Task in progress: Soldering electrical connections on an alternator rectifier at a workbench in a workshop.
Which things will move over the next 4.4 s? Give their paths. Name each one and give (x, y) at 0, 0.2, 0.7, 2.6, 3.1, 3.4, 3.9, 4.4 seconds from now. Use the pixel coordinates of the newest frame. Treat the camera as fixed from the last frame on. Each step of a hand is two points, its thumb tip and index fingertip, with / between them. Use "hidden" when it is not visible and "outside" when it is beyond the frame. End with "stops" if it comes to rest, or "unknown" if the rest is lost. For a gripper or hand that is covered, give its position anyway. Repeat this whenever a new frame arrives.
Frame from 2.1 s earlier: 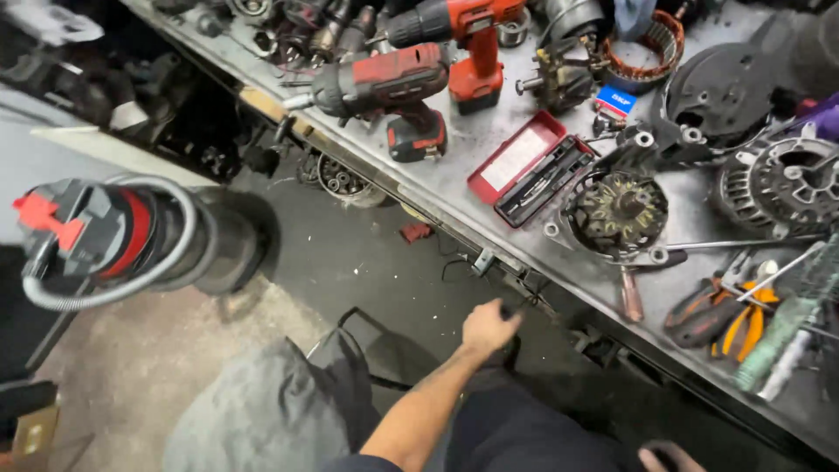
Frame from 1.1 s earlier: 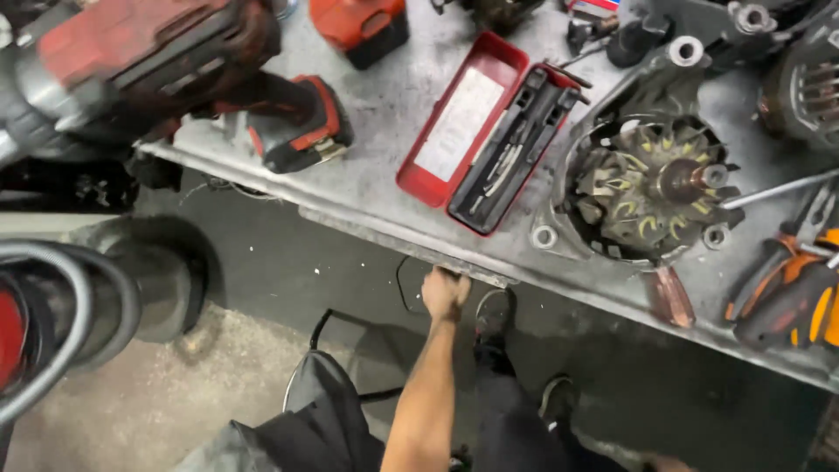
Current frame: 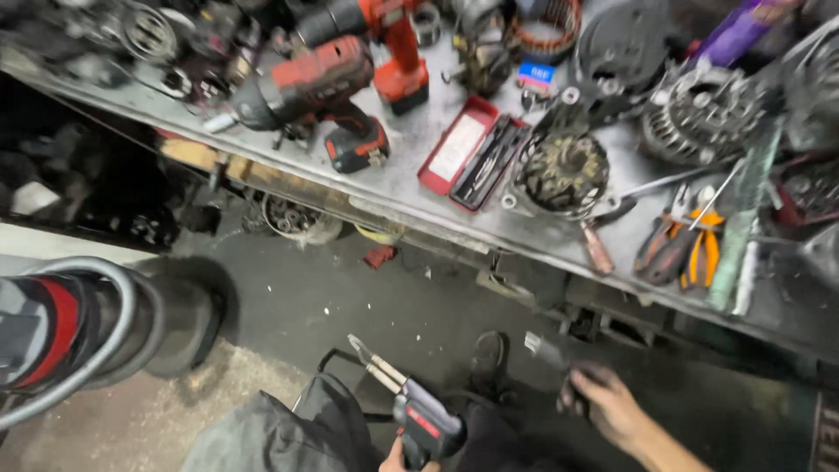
black soldering gun: (425, 417) (417, 406) (376, 384) hidden hidden hidden outside outside
alternator housing with rotor: (564, 170) (564, 170) (564, 170) (564, 170) (564, 170) (564, 170) (536, 184) (523, 184)
left hand: (433, 457)/(407, 422) (426, 450)/(405, 416) (376, 422)/(367, 381) outside/(734, 471) (628, 286)/(595, 281) (622, 249)/(603, 229) (579, 217)/(576, 207) (590, 226)/(588, 217)
right hand: (577, 368)/(568, 374) (579, 346)/(563, 369) (483, 290)/(478, 288) unknown

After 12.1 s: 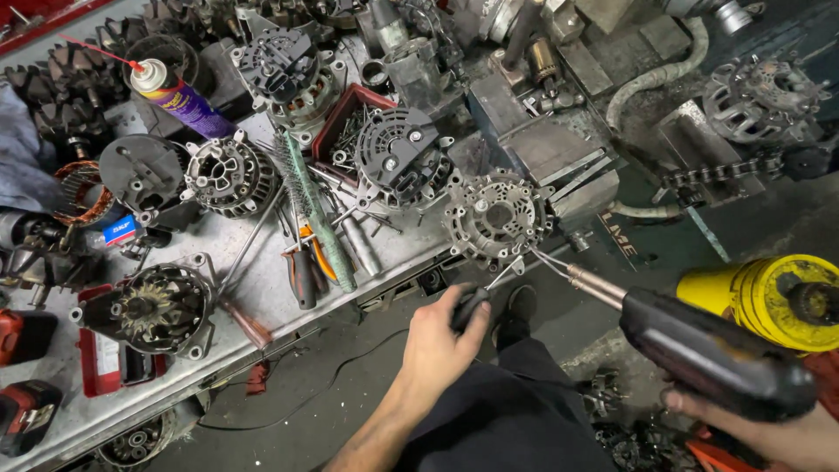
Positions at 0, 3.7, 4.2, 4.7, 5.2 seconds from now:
black-handled screwdriver: (475, 302) (496, 296) (503, 291) (500, 312) (494, 298)
left hand: (485, 307)/(475, 288) (506, 301)/(497, 295) (510, 297)/(501, 290) (509, 309)/(506, 305) (501, 305)/(495, 295)

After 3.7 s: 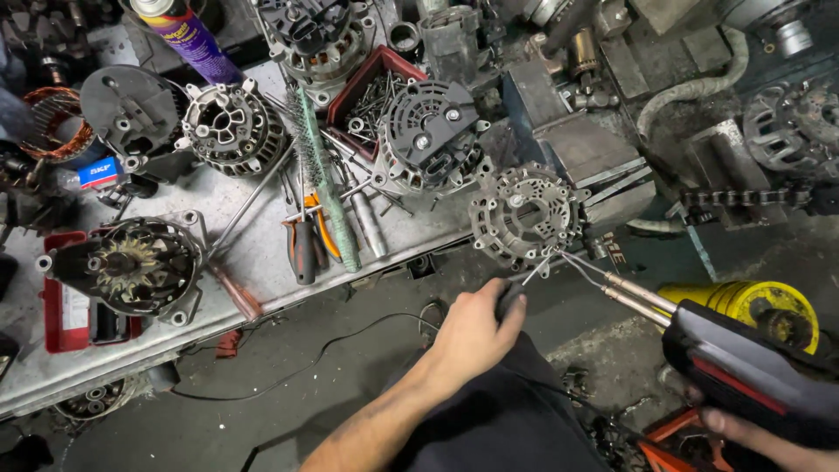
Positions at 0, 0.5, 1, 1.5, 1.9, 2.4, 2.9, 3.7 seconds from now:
left hand: (523, 301)/(512, 293) (528, 297)/(517, 288) (525, 309)/(519, 303) (519, 304)/(511, 293) (518, 302)/(510, 284) (503, 309)/(507, 270) (510, 301)/(508, 268) (518, 299)/(506, 294)

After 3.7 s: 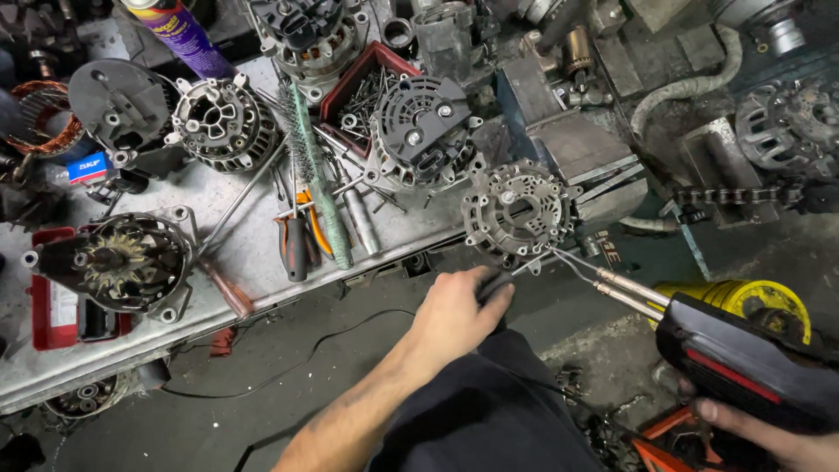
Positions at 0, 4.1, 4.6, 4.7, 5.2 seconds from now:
black soldering gun: (738, 362) (738, 351) (721, 357) (727, 363) (723, 366)
left hand: (510, 290)/(498, 285) (514, 303)/(499, 305) stops
right hand: (700, 405)/(699, 356) (748, 404)/(744, 351) (678, 407)/(678, 344) (685, 415)/(683, 350) (686, 418)/(681, 351)

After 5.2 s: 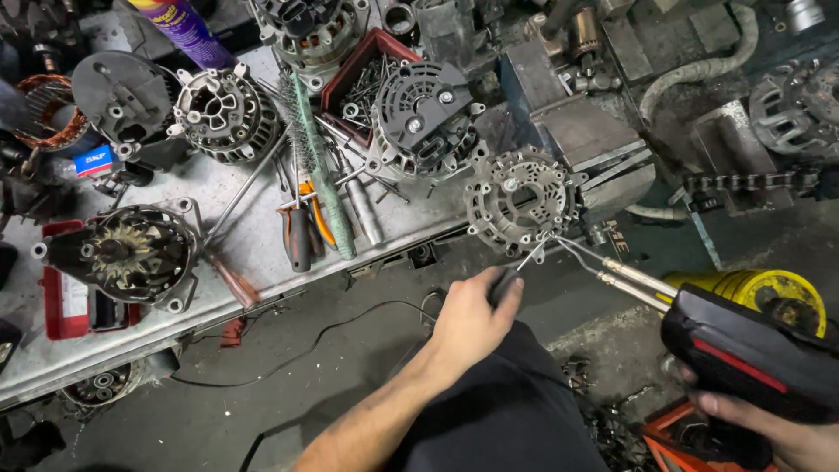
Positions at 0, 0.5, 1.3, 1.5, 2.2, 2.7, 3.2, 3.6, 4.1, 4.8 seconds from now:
black soldering gun: (743, 351) (741, 353) (733, 352) (733, 354) (719, 351) (715, 353) (706, 352) (713, 348) stops
left hand: (520, 285)/(511, 284) (515, 284)/(501, 263) (517, 284)/(498, 268) (520, 284)/(499, 269) (515, 265)/(503, 270) (522, 270)/(499, 278) (527, 257)/(512, 257) (566, 237)/(562, 217) (572, 238)/(578, 229) (502, 223)/(501, 208)
right hand: (703, 404)/(699, 337) (699, 397)/(694, 350) (684, 401)/(693, 343) (686, 407)/(696, 348) (672, 402)/(683, 354) (670, 400)/(678, 354) (668, 402)/(669, 360) (669, 394)/(678, 356) (672, 392)/(677, 331) (668, 390)/(674, 328)

